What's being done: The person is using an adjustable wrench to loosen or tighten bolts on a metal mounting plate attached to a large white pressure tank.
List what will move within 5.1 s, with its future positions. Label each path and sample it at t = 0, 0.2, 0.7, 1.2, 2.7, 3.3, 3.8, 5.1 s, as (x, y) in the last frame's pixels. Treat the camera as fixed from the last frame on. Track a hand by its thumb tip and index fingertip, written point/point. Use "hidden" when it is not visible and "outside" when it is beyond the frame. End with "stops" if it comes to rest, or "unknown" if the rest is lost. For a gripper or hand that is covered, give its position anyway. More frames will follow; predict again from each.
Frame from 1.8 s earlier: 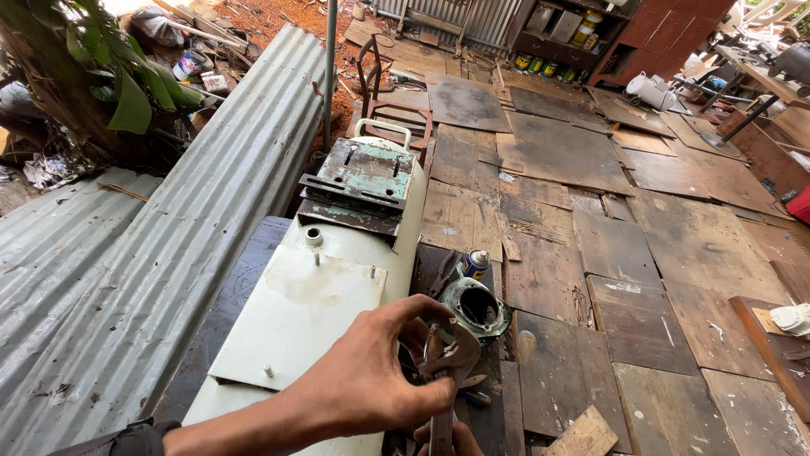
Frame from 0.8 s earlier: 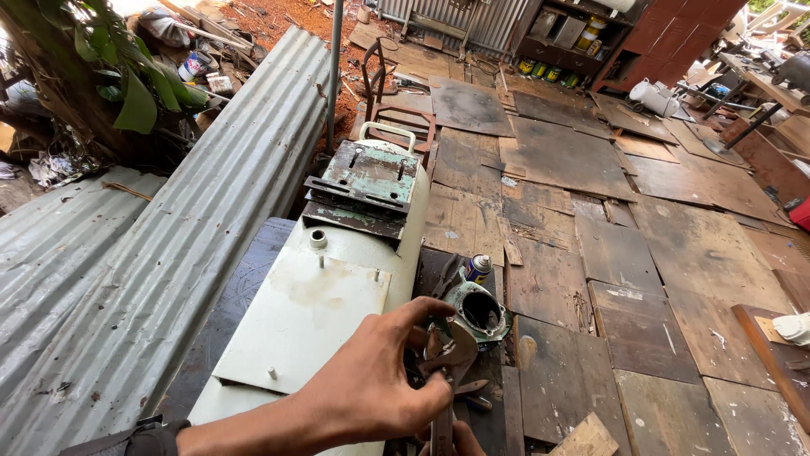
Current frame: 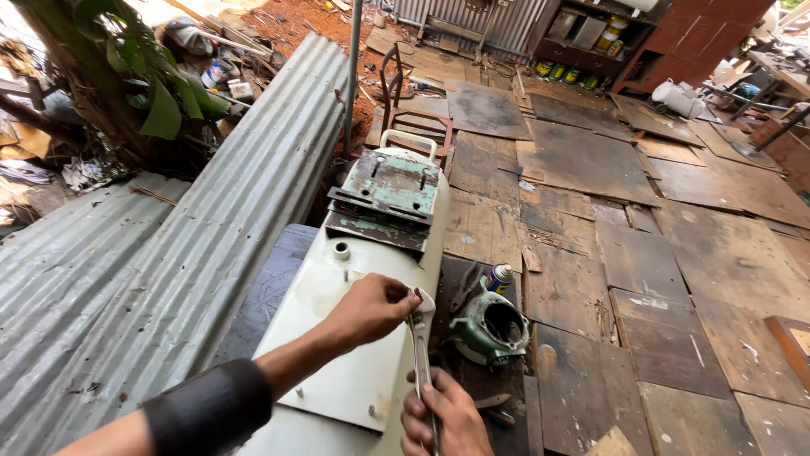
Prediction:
silver adjustable wrench: (421, 355) (392, 312) (364, 257) (381, 261) (380, 228) (378, 261) (426, 252) (399, 229)
left hand: (417, 299)/(412, 299) (400, 255)/(396, 263) (386, 232)/(388, 233) (389, 233)/(391, 236) (370, 234)/(368, 228) (390, 246)/(390, 256) (371, 285)/(357, 282) (344, 288)/(346, 263)
right hand: (426, 384)/(413, 381) (393, 315)/(382, 315) (358, 256)/(352, 255) (377, 258)/(368, 253) (346, 243)/(342, 239) (357, 280)/(382, 261) (424, 265)/(435, 275) (380, 257)/(388, 260)

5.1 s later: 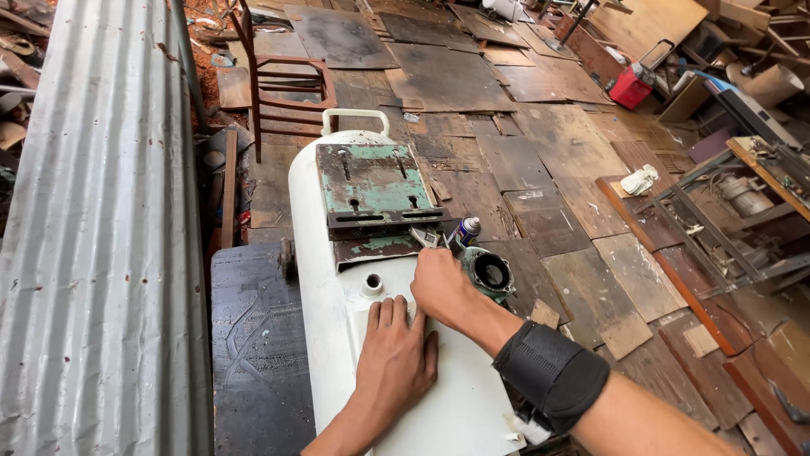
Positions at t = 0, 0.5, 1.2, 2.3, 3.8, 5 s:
silver adjustable wrench: (428, 243) (430, 241) (424, 240) (444, 284) (437, 254) (421, 250)
left hand: (432, 338)/(416, 310) (427, 333)/(412, 293) (426, 337)/(410, 297) (423, 337)/(403, 292) (423, 335)/(401, 296) (420, 334)/(404, 303)
right hand: (420, 280)/(427, 278) (437, 268)/(445, 249) (431, 266)/(433, 265) (460, 323)/(442, 271) (442, 266)/(458, 250) (414, 275)/(419, 282)

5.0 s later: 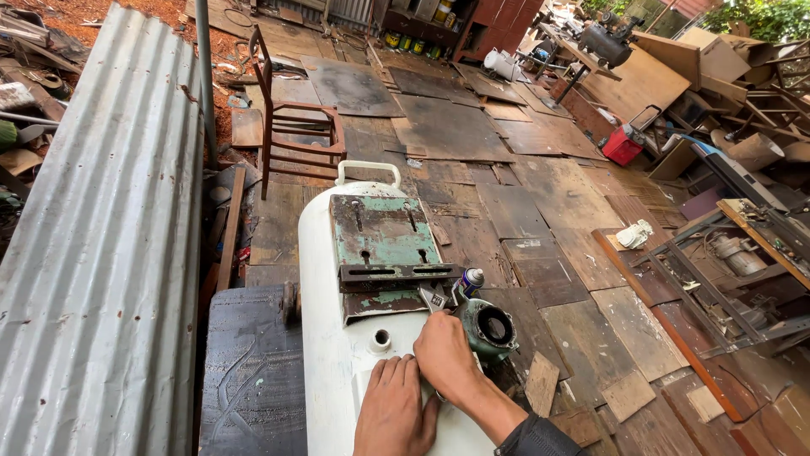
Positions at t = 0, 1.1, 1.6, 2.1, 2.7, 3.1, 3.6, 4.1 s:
right hand: (426, 330)/(430, 337) (437, 319)/(439, 325) (438, 321)/(446, 288) (435, 312)/(442, 291) (435, 308)/(437, 303) (443, 319)/(446, 297) stops

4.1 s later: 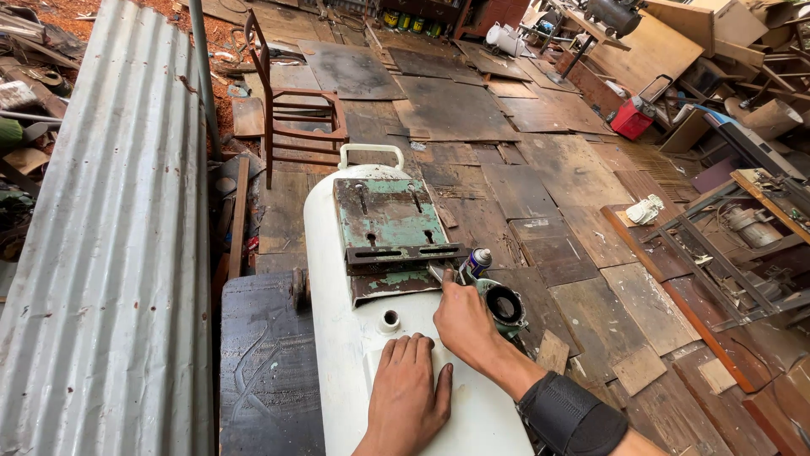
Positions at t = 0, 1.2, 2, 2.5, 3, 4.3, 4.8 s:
silver adjustable wrench: (440, 276) (439, 270) (450, 272) (451, 277) (458, 277) (472, 273) (502, 296)
left hand: (446, 369)/(427, 343) (446, 376)/(423, 342) (445, 374)/(426, 343) (433, 379)/(425, 356) (427, 386)/(422, 352) stops
right hand: (448, 296)/(450, 273) (430, 299)/(436, 303) (471, 297)/(471, 280) (474, 299)/(470, 274) (477, 295)/(469, 266) (495, 285)/(486, 265) (504, 310)/(519, 312)

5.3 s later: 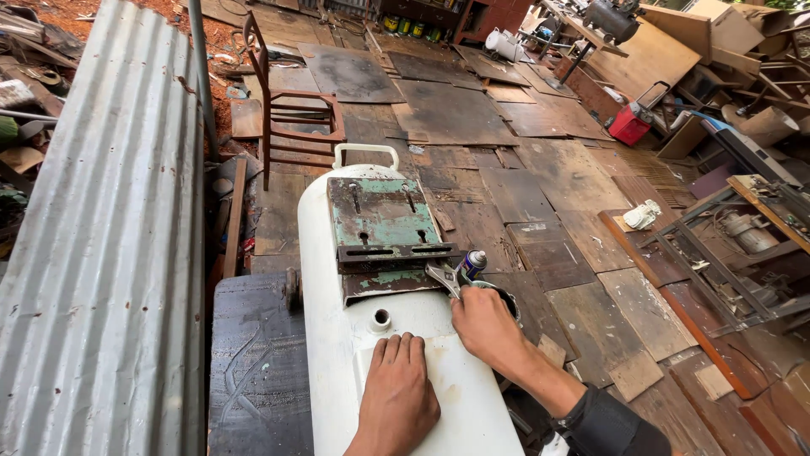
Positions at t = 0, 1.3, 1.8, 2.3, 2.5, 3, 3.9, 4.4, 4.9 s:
silver adjustable wrench: (451, 284) (444, 270) (456, 282) (464, 266) (462, 273) (501, 290) (448, 278) (449, 279) (455, 276)
right hand: (454, 299)/(465, 309) (465, 305)/(464, 301) (479, 304)/(471, 285) (494, 273)/(467, 251) (490, 276)/(463, 259) (512, 310)/(509, 281) (457, 302)/(462, 304) (464, 304)/(466, 282) (469, 292)/(470, 286)

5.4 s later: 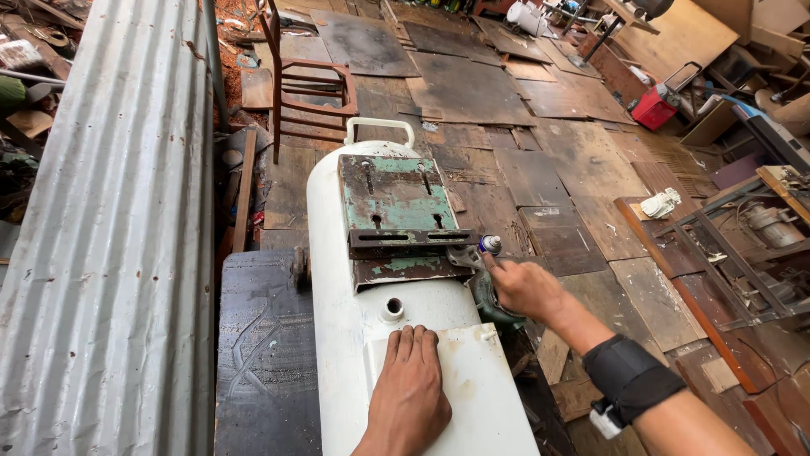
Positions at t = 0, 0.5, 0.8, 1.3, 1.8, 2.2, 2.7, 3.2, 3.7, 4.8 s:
silver adjustable wrench: (476, 261) (484, 259) (486, 278) (472, 270) (454, 253) (468, 264) (483, 247) (478, 259) (484, 268) (492, 266)
right hand: (503, 278)/(486, 248) (511, 277)/(493, 247) (503, 302)/(498, 276) (480, 289)/(485, 280) (458, 284)/(459, 284) (486, 284)/(485, 276) (509, 256)/(489, 236) (508, 269)/(486, 247) (492, 275)/(508, 277) (509, 278)/(523, 280)

